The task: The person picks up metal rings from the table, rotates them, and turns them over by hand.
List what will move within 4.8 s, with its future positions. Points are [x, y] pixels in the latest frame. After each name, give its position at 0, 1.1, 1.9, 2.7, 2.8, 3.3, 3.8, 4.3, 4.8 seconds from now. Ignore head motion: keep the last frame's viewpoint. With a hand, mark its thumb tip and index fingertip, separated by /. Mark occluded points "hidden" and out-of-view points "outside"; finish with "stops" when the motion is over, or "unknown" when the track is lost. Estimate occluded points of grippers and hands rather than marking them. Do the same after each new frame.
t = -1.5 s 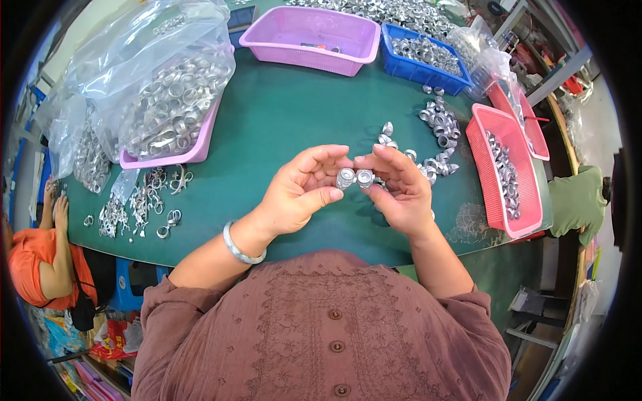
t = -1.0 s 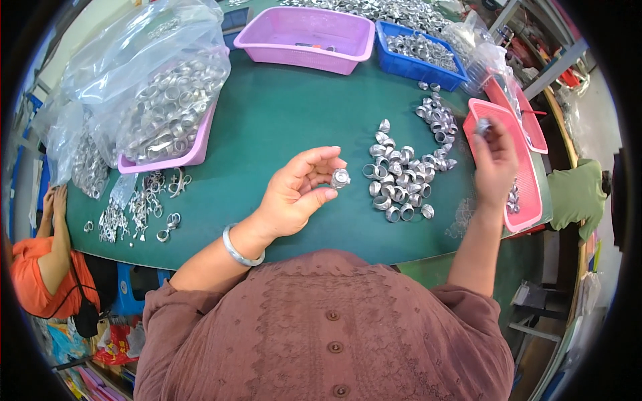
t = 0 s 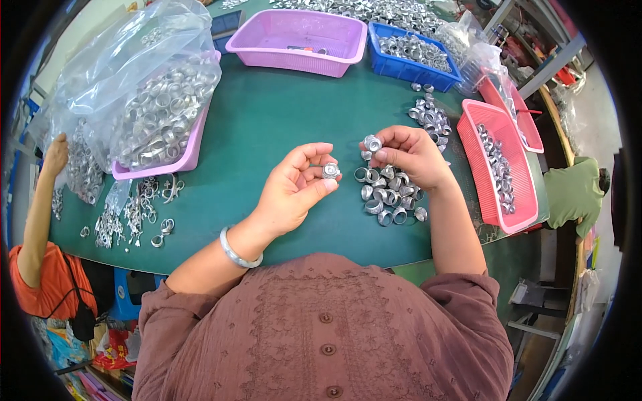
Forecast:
silver metal ring: [330, 171] [332, 169] [329, 170] [332, 181] [332, 183] [336, 189] [326, 187] [329, 189] [322, 188]
silver metal ring: [372, 143] [356, 171] [363, 173] [354, 184] [353, 184] [350, 192] [346, 191] [344, 193] [357, 197]
left hand: [333, 183]/[330, 148] [327, 173]/[336, 152] [319, 170]/[334, 154] [340, 197]/[335, 137] [341, 197]/[340, 142] [337, 199]/[346, 170] [333, 199]/[333, 172] [339, 208]/[341, 160] [328, 199]/[338, 142]
right hand: [379, 151]/[373, 145] [355, 179]/[362, 151] [373, 165]/[358, 155] [367, 172]/[348, 172] [362, 173]/[344, 173] [352, 180]/[335, 193] [348, 182]/[333, 182] [347, 186]/[333, 191] [352, 192]/[338, 179]

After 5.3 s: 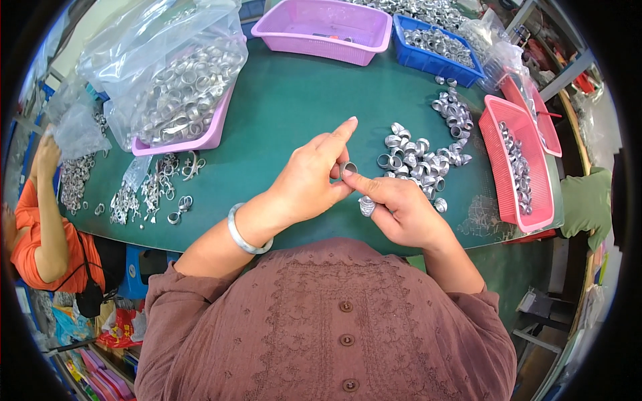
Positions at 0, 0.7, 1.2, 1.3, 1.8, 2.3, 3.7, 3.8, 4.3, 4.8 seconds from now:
silver metal ring: [348, 170] [353, 169] [351, 166] [351, 167] [350, 164] [345, 154] [338, 170] hidden hidden hidden
silver metal ring: [367, 206] [386, 195] [373, 199] [372, 200] [379, 194] [377, 193] [367, 174] [356, 177] hidden hidden
left hand: [344, 178]/[359, 120] [356, 187]/[351, 112] [348, 174]/[344, 109] [347, 170]/[345, 110] [338, 150]/[350, 117] [335, 144]/[350, 118] [338, 148]/[358, 149] [347, 153]/[367, 167] outside [349, 89]/[361, 72]
right hand: [375, 208]/[347, 173] [387, 194]/[374, 167] [376, 199]/[361, 169] [375, 200]/[360, 169] [381, 192]/[370, 161] [378, 190]/[370, 161] [374, 177]/[370, 162] [368, 177]/[365, 167] [416, 146]/[416, 137] [407, 142]/[404, 134]

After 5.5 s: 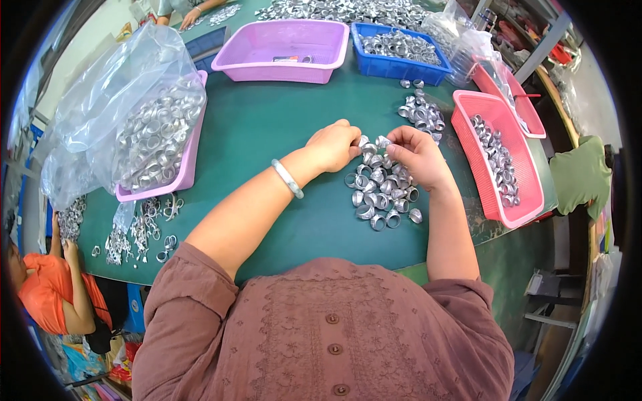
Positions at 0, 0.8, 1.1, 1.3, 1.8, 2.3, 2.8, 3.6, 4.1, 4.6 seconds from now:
silver metal ring: [361, 141] [361, 123] [362, 127] [350, 136] [332, 150] [469, 117] hidden hidden hidden hidden
silver metal ring: [383, 143] [405, 126] [395, 132] [374, 142] [359, 166] [431, 203] [422, 196] [388, 179] [379, 184] [390, 198]
silver metal ring: hidden hidden hidden hidden hidden hidden [384, 150] [371, 175] [360, 180] [381, 164]
left hand: [359, 149]/[356, 142] [368, 130]/[366, 120] [354, 128]/[362, 121] [341, 137]/[356, 129] [322, 148]/[344, 146] [468, 106]/[469, 117] [385, 153]/[378, 148] [368, 185]/[376, 180] [358, 187]/[363, 189] [391, 165]/[385, 173]
right hand: [386, 150]/[385, 144] [413, 131]/[407, 128] [396, 139]/[390, 135] [376, 154]/[370, 144] [363, 178]/[354, 162] [429, 215]/[427, 202] [423, 209]/[420, 197] [388, 191]/[386, 176] [378, 197]/[376, 183] [391, 209]/[389, 199]

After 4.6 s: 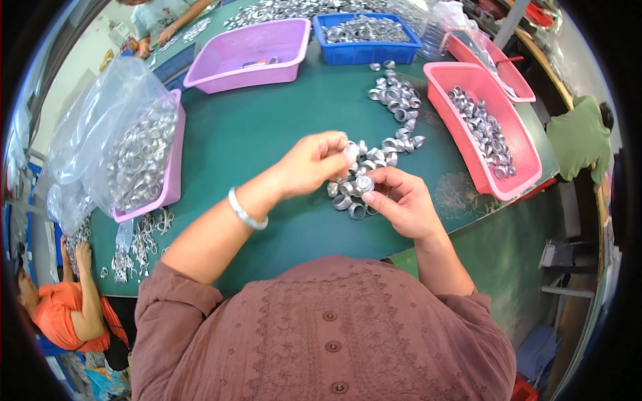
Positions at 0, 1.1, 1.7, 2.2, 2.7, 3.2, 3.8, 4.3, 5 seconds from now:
silver metal ring: [364, 184] [399, 168] [369, 168] [348, 173] [329, 179] [335, 171] [338, 168] [336, 178] [325, 184]
silver metal ring: hidden [380, 145] [356, 169] [330, 170] [314, 182] [313, 182] [308, 177] [308, 183] [306, 184]
left hand: [360, 151]/[357, 160] [381, 124]/[381, 138] [347, 164]/[358, 168] [320, 175]/[332, 170] [302, 174]/[320, 178] [298, 172]/[318, 175] [295, 172]/[312, 161] [313, 198]/[303, 151] [315, 195]/[315, 161]
right hand: [366, 196]/[365, 185] [397, 179]/[396, 169] [368, 177]/[364, 167] [350, 184]/[345, 169] [333, 190]/[330, 164] [345, 175]/[333, 158] [349, 170]/[334, 155] [334, 189]/[340, 144] [329, 194]/[325, 154]

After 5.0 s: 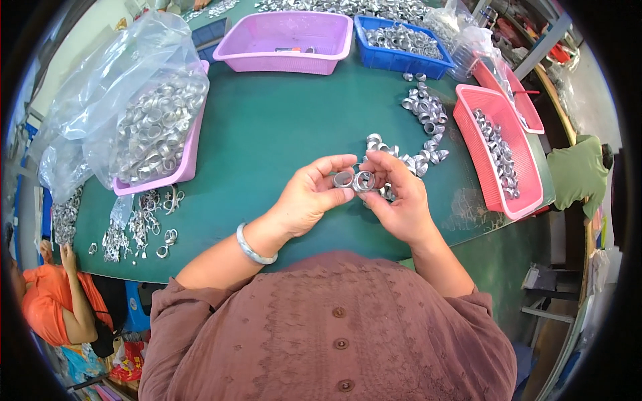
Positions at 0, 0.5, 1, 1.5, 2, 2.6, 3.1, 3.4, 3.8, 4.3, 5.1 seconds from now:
silver metal ring: hidden hidden hidden hidden [354, 170] [345, 174] [341, 174] [333, 174] [335, 179] [326, 166] [327, 172]
silver metal ring: hidden hidden hidden hidden [367, 161] [363, 169] [361, 173] [362, 173] [363, 174] [360, 175] [336, 185]
left hand: [352, 191]/[354, 157] [352, 190]/[363, 171] [152, 34]/[158, 9] [311, 140]/[319, 115] [349, 178]/[354, 162] [342, 185]/[352, 161] [341, 185]/[349, 163] [337, 186]/[341, 156] [337, 191]/[330, 133] [318, 161]/[334, 157] [312, 163]/[337, 173]
right hand: [365, 192]/[371, 152] [358, 194]/[359, 158] [380, 179]/[381, 155] [368, 177]/[376, 166] [372, 166]/[377, 163] [378, 159]/[362, 158] [378, 166]/[364, 157] [373, 180]/[369, 148] [373, 184]/[370, 152] [354, 186]/[361, 145] [333, 197]/[342, 155]

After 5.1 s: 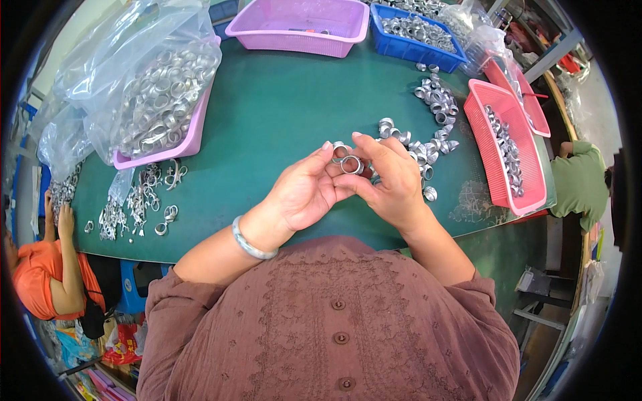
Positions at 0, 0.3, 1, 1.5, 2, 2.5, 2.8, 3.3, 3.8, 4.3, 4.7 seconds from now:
silver metal ring: [341, 151] [338, 152] [332, 153] [328, 153] [316, 142] hidden hidden hidden hidden hidden hidden
silver metal ring: [350, 164] [345, 168] [342, 171] [342, 169] [331, 158] hidden hidden hidden hidden hidden hidden
silver metal ring: hidden hidden hidden hidden hidden hidden hidden [393, 119] [389, 116] [185, 162] [95, 186]
left hand: [326, 142]/[351, 153] [323, 142]/[351, 153] [320, 141]/[340, 151] [314, 141]/[334, 153] [306, 130]/[329, 142] unknown
right hand: [345, 177]/[359, 134] [349, 178]/[361, 138] [352, 183]/[351, 163] [356, 180]/[355, 159] [388, 165]/[386, 152] [412, 134]/[407, 124] [400, 122]/[391, 112] [398, 118]/[393, 118] [401, 105]/[392, 114] [396, 141]/[390, 127] [403, 148]/[392, 123]

